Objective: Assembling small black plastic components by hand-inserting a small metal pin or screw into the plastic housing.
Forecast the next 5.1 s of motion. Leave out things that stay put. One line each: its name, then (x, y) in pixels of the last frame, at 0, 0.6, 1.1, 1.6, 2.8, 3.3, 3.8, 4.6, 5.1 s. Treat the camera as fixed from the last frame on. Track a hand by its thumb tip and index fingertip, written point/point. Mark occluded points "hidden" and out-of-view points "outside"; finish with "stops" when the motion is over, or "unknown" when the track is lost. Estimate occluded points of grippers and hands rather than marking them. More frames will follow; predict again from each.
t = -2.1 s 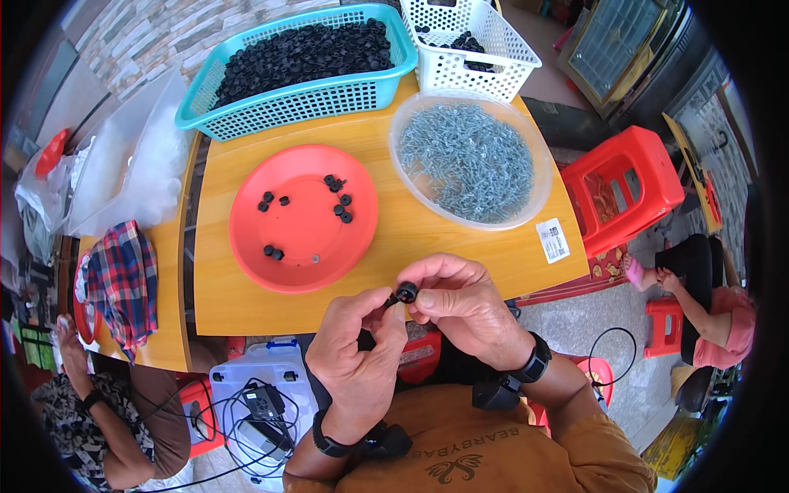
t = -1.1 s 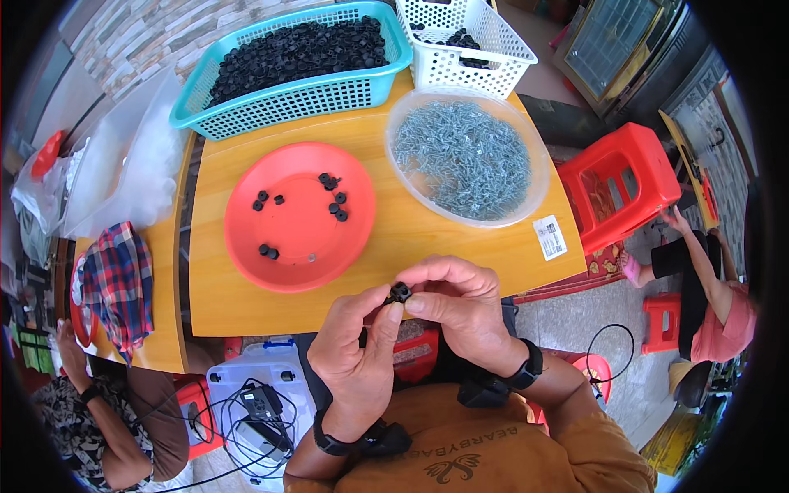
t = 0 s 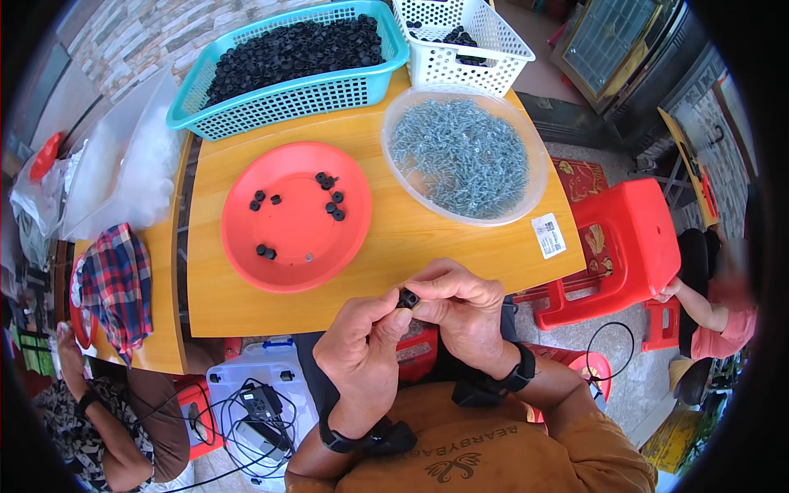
round black plastic housing: (408, 298) (409, 297) (402, 296) (404, 289) hidden (400, 293) (405, 290) (410, 295) (418, 284)
left hand: (408, 313)/(394, 297) (407, 306)/(395, 293) (395, 300)/(382, 287) (388, 292)/(384, 281) (378, 295)/(375, 284) (383, 299)/(380, 286) (396, 302)/(382, 285) (401, 299)/(379, 270) (413, 297)/(407, 279)
right hand: (413, 309)/(413, 288) (409, 307)/(410, 292) (408, 309)/(410, 281) (410, 297)/(414, 270) (404, 297)/(407, 272) (400, 299)/(408, 274) (406, 299)/(413, 270) (414, 299)/(420, 277) (425, 287)/(431, 264)

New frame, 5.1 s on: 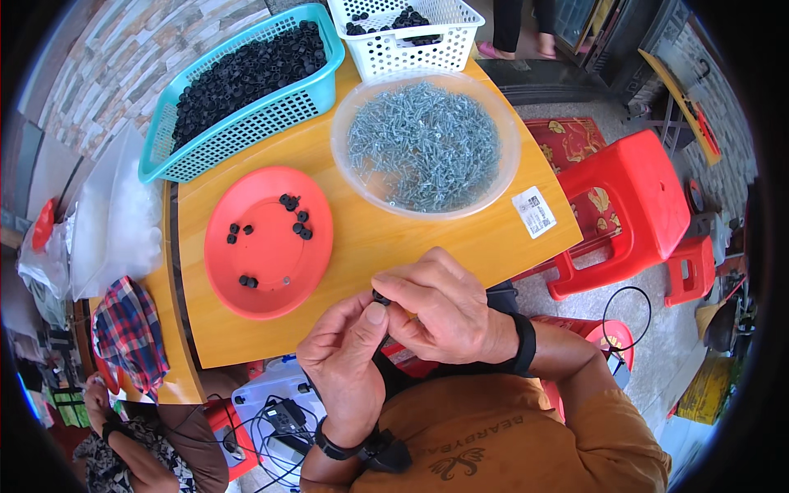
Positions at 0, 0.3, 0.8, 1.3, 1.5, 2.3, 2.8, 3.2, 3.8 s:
round black plastic housing: (381, 297) (384, 302) (389, 307) (385, 300) (384, 298) (393, 301) (391, 303) (400, 293) (398, 291)
left hand: (376, 312)/(371, 292) (386, 317)/(379, 300) (391, 320)/(386, 302) (387, 311)/(381, 296) (388, 313)/(377, 294) (387, 317)/(376, 294) (380, 317)/(375, 294) (383, 316)/(372, 297) (381, 313)/(367, 297)
right hand: (392, 297)/(385, 277) (396, 306)/(389, 280) (401, 311)/(394, 288) (402, 309)/(388, 288) (399, 310)/(390, 290) (407, 314)/(399, 286) (407, 312)/(394, 286) (415, 298)/(404, 277) (417, 291)/(399, 275)

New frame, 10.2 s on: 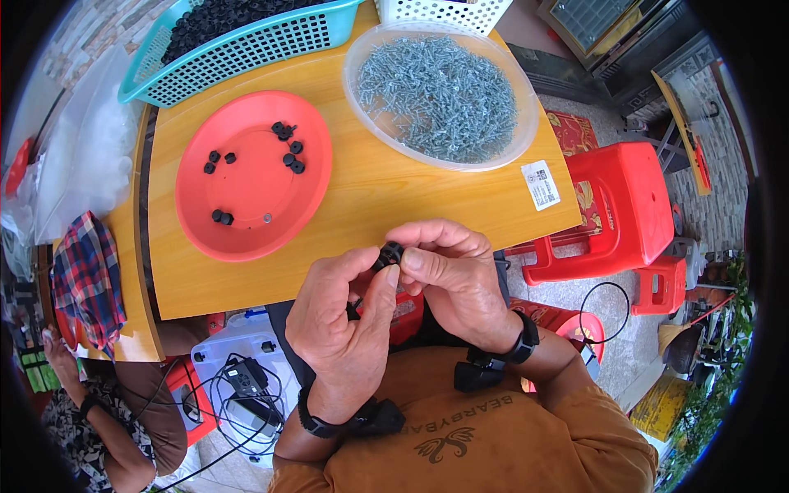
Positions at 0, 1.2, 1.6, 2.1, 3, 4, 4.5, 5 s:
round black plastic housing: (392, 254) (404, 271) (400, 268) (384, 248) (395, 253) (407, 243) (413, 251) (418, 236)
small black plastic insert with metal pin: (381, 263) (400, 273) (398, 269) hidden hidden (407, 247) (411, 255) (415, 241)
left hand: (388, 273)/(373, 255) (409, 287)/(392, 274) (402, 282)/(381, 264) (382, 257)/(363, 247) (386, 260)/(374, 250) (395, 268)/(385, 245) (412, 271)/(396, 252) (407, 263)/(396, 248)
right hand: (412, 258)/(401, 232) (411, 277)/(413, 264) (412, 276)/(417, 254) (392, 257)/(401, 228) (403, 262)/(410, 239) (409, 251)/(414, 223) (426, 264)/(420, 230) (434, 240)/(420, 214)

